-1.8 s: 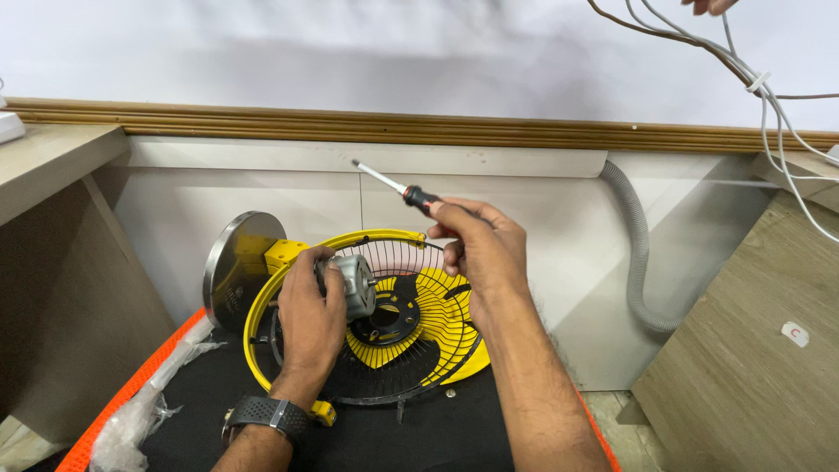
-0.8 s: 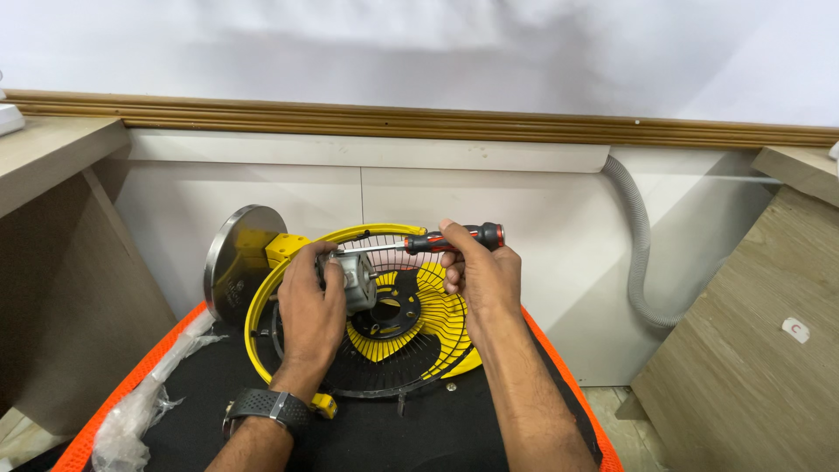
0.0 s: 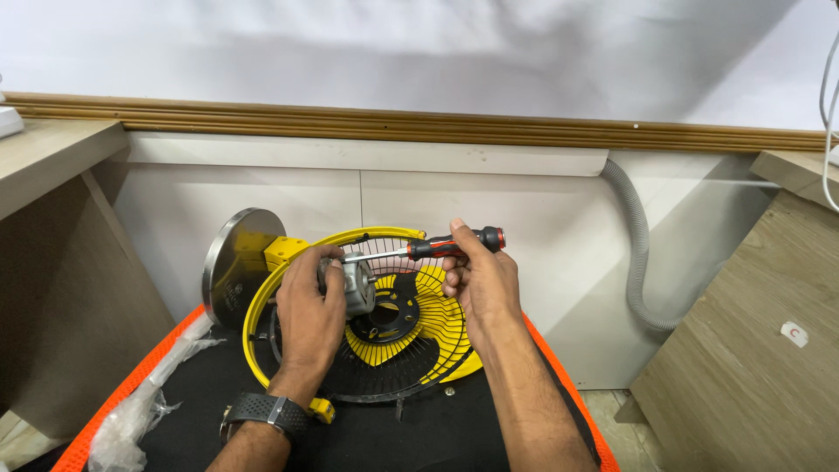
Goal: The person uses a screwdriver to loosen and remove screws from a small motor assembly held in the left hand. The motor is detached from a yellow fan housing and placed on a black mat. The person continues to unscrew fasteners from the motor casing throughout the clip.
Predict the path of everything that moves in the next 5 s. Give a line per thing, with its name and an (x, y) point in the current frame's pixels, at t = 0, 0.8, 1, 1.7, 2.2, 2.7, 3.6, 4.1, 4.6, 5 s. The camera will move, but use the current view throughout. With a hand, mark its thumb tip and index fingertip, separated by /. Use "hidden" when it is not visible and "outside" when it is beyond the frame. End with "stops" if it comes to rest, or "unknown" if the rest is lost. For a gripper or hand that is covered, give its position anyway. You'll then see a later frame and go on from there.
red and black screwdriver: (425, 249) (422, 242) (423, 236) (419, 234) (419, 237) (418, 232) (418, 231) (421, 236) (417, 230) (417, 230)
right hand: (457, 223)/(453, 249) (435, 230)/(436, 237) (437, 229)/(444, 219) (429, 225)/(437, 224) (430, 222)/(434, 221) (439, 221)/(443, 210) (431, 224)/(439, 220) (427, 224)/(432, 221) (428, 225)/(434, 215) (432, 223)/(440, 216)

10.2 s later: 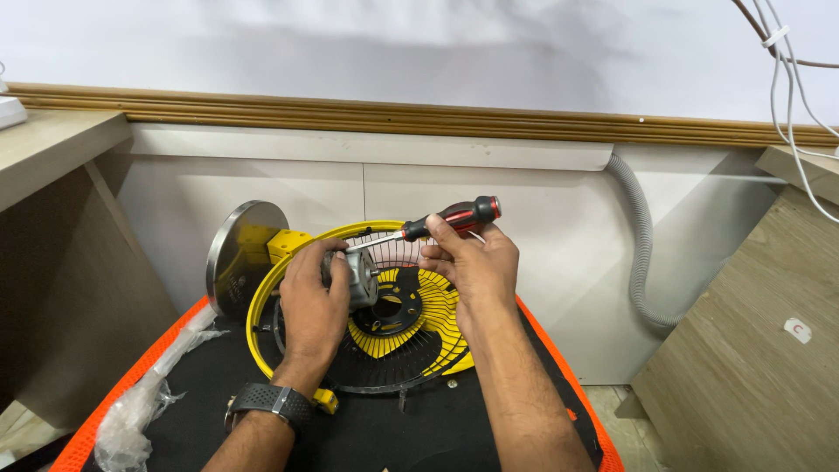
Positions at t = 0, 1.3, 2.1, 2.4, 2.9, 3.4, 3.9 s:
right hand: (432, 222)/(444, 220) (440, 218)/(448, 216) (436, 223)/(447, 215) (438, 219)/(449, 212) (448, 208)/(452, 221) (441, 221)/(457, 219) (439, 220)/(456, 212)

